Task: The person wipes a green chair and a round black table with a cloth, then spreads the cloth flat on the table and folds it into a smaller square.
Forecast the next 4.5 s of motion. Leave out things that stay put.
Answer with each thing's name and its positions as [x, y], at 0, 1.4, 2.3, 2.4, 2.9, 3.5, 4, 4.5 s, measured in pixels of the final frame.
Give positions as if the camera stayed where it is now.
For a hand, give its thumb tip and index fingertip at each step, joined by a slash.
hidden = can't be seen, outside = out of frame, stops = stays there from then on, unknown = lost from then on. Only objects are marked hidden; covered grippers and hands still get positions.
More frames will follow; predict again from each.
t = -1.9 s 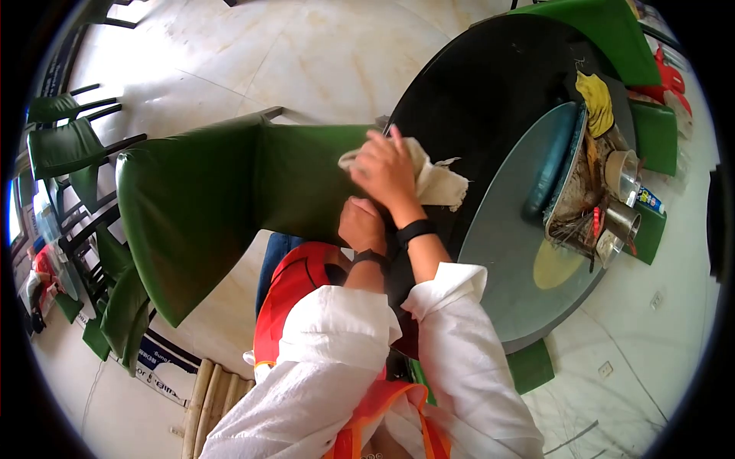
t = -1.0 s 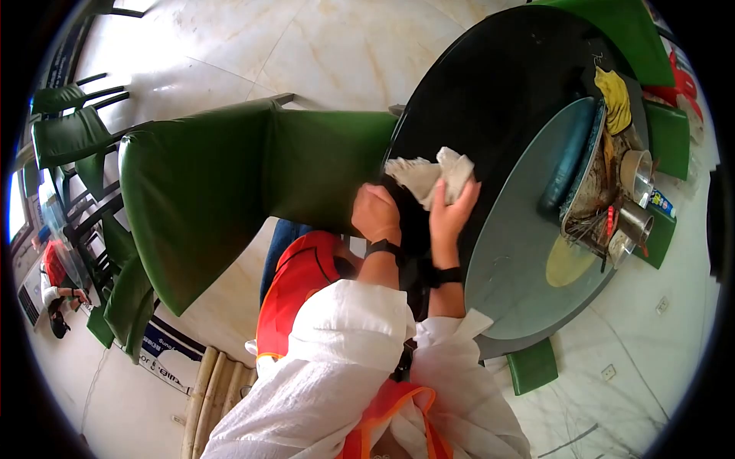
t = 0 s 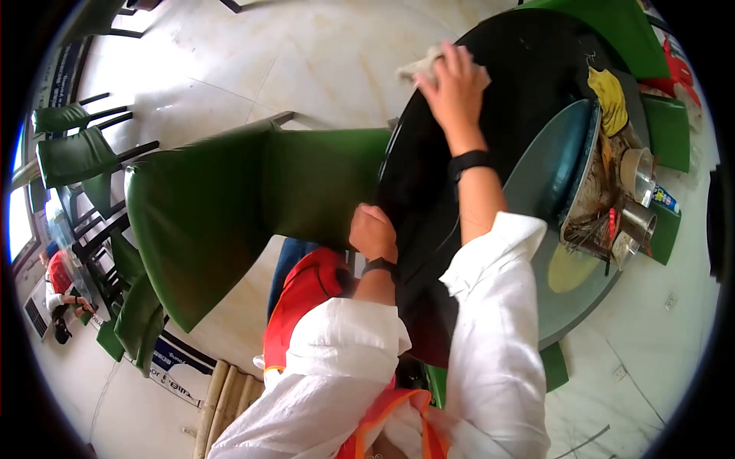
beige frayed cloth: [436, 67] [437, 319] [448, 343] [448, 344] [406, 332] [406, 332] [416, 331] [407, 289]
left hand: [367, 204]/[369, 210] [360, 182]/[349, 187] [387, 301]/[403, 285] [383, 302]/[401, 284] [368, 298]/[390, 279] [386, 343]/[408, 337] [395, 324]/[414, 317] [366, 308]/[384, 290]
right hand: [423, 76]/[441, 64] [425, 326]/[437, 325] [436, 347]/[449, 346] [435, 347]/[450, 347] [393, 343]/[407, 337] [395, 344]/[407, 338] [411, 353]/[421, 342] [413, 296]/[424, 283]

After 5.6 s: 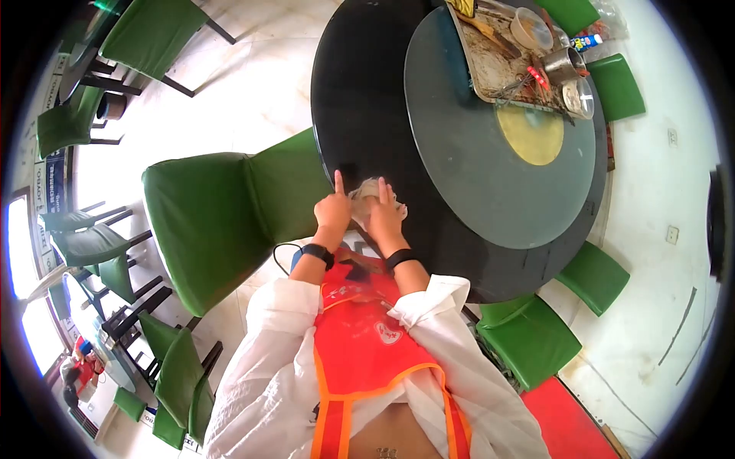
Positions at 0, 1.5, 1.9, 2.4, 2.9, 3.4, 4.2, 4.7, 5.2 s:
beige frayed cloth: [370, 202] [356, 194] [338, 175] [472, 265] [422, 245] [496, 270] [463, 276] [505, 304] [458, 285]
left hand: [345, 200]/[333, 170] [314, 239]/[312, 235] [316, 225]/[319, 220] [347, 219]/[335, 198] [347, 219]/[323, 198] [368, 229]/[361, 201] [449, 289]/[465, 282] [505, 297]/[515, 290] [438, 276]/[446, 265]
right hand: [369, 216]/[370, 199] [349, 207]/[360, 197] [344, 185]/[353, 171] [468, 270]/[478, 273] [415, 259]/[436, 247] [487, 275]/[499, 274] [464, 291]/[469, 285] [519, 318]/[520, 315] [471, 320]/[470, 317]

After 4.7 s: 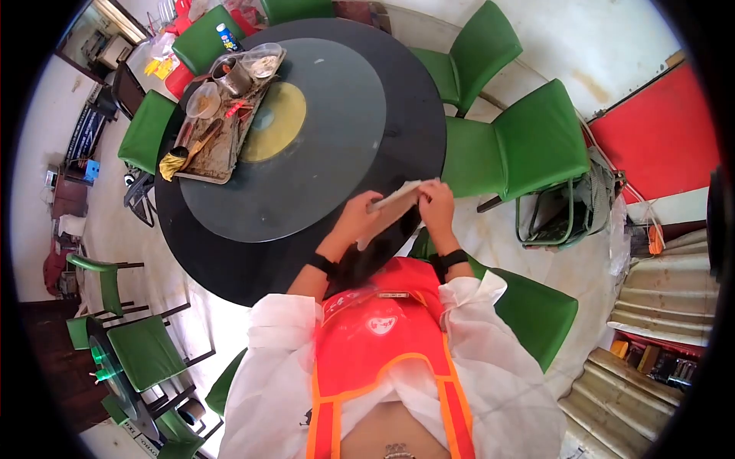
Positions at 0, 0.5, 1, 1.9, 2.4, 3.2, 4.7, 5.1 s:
beige frayed cloth: [390, 210] [366, 249] [400, 206] [403, 212] [403, 181] [381, 225] [390, 192] [393, 191]
left hand: [378, 211]/[378, 195] [350, 265]/[347, 252] [367, 210]/[368, 201] [364, 239]/[363, 235] [375, 182]/[375, 178] [364, 266]/[361, 240] [389, 209]/[381, 185] [388, 209]/[381, 186]
right hand: [423, 192]/[421, 190] [415, 244]/[411, 244] [440, 197]/[436, 185] [412, 233]/[410, 227] [441, 163]/[443, 160] [403, 236]/[407, 217] [411, 179]/[428, 161] [412, 179]/[428, 160]

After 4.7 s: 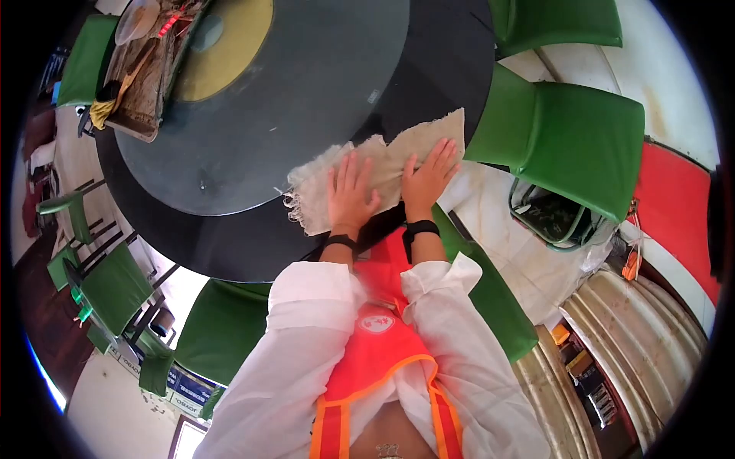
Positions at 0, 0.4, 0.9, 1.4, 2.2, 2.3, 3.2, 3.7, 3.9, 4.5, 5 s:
beige frayed cloth: [379, 170] [383, 170] [383, 172] [383, 173] [382, 173] [381, 173] [382, 174] [379, 175] [378, 176] [335, 202] [277, 242]
right hand: [415, 156]/[447, 139] [416, 157]/[447, 138] [421, 178]/[443, 157] [422, 172]/[446, 150] [428, 177]/[445, 151] [434, 168]/[448, 144] [430, 182]/[438, 154] [440, 163]/[438, 146] [444, 173]/[450, 145] [468, 231]/[451, 206] [315, 233]/[307, 213]

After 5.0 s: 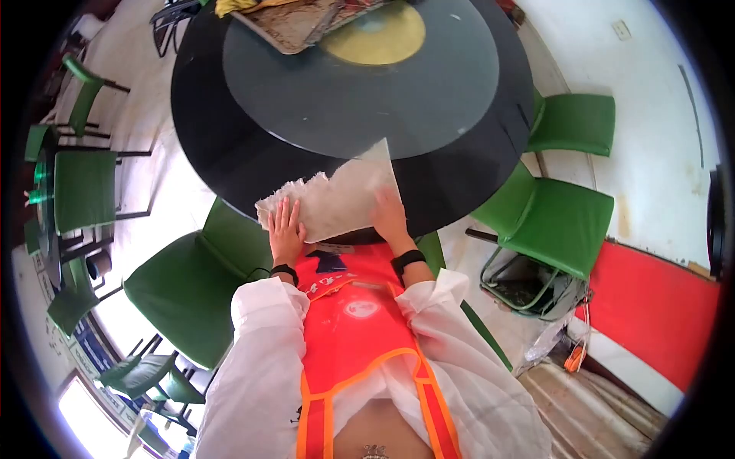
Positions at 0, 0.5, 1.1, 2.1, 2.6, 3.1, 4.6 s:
beige frayed cloth: [335, 201] [320, 208] [322, 215] [342, 265] [356, 283] [369, 268] [384, 241]
left hand: [299, 224]/[296, 201] [281, 221]/[283, 201] [287, 234]/[286, 209] [335, 242]/[334, 240] [344, 254]/[357, 244] [345, 243]/[364, 228] [390, 244]/[416, 206]
right hand: [374, 207]/[376, 188] [364, 220]/[361, 198] [368, 210]/[370, 195] [344, 236]/[348, 230] [347, 251]/[341, 242] [393, 213]/[368, 223] [420, 215]/[410, 203]

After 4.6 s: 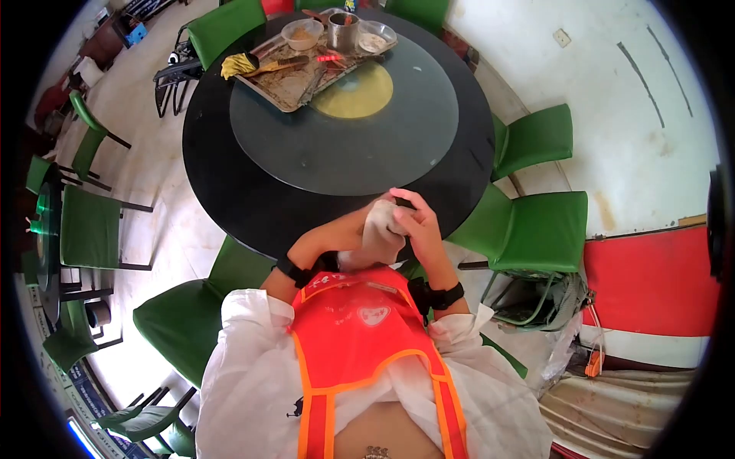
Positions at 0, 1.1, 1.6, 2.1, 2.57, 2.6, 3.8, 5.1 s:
beige frayed cloth: [380, 232] [366, 237] [367, 230] [365, 235] [363, 239] [367, 242] [401, 229] [461, 174]
left hand: [385, 234]/[400, 201] [332, 258]/[333, 254] [345, 236]/[354, 226] [347, 263]/[354, 251] [362, 252]/[359, 248] [365, 251]/[361, 246] [413, 248]/[419, 234] [463, 187]/[469, 174]
right hand: [404, 205]/[395, 200] [385, 269]/[382, 260] [386, 234]/[383, 223] [359, 277]/[360, 257] [385, 250]/[381, 243] [389, 247]/[384, 241] [422, 251]/[430, 234] [464, 185]/[472, 173]

